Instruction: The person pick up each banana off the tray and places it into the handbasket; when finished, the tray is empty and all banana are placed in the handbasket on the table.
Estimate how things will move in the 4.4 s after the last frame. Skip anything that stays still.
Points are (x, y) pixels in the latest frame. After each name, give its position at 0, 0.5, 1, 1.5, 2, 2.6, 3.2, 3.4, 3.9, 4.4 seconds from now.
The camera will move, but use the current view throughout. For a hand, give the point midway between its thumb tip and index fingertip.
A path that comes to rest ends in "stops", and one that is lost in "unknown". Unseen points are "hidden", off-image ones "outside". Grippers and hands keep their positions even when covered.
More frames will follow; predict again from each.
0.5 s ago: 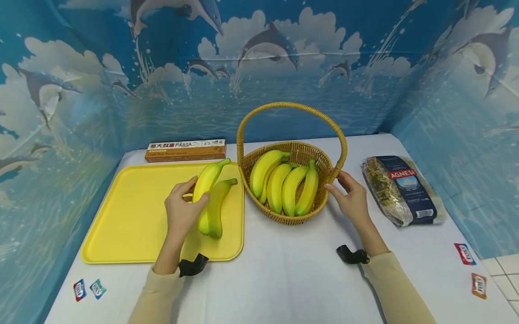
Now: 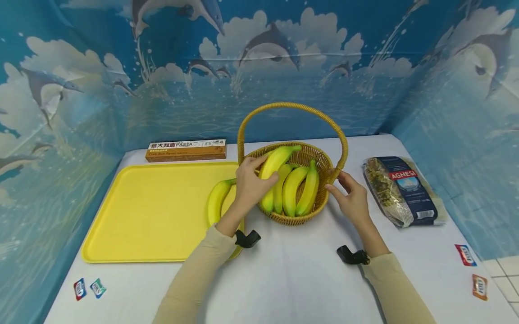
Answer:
yellow banana with green tips: (214, 202) (214, 202) (214, 202) (214, 202) (214, 202) (214, 202) (214, 202) (214, 202) (213, 201) (212, 191)
left hand: (280, 164) (286, 164) (285, 168) (285, 167) (283, 175) (215, 183) (218, 189) (221, 191) (223, 195) (223, 186)

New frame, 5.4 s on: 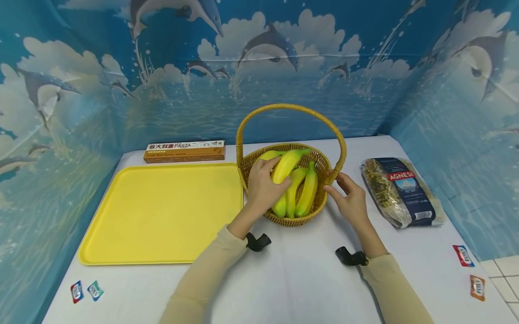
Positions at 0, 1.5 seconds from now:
yellow banana with green tips: (281, 176) (291, 181)
left hand: (293, 167) (303, 175)

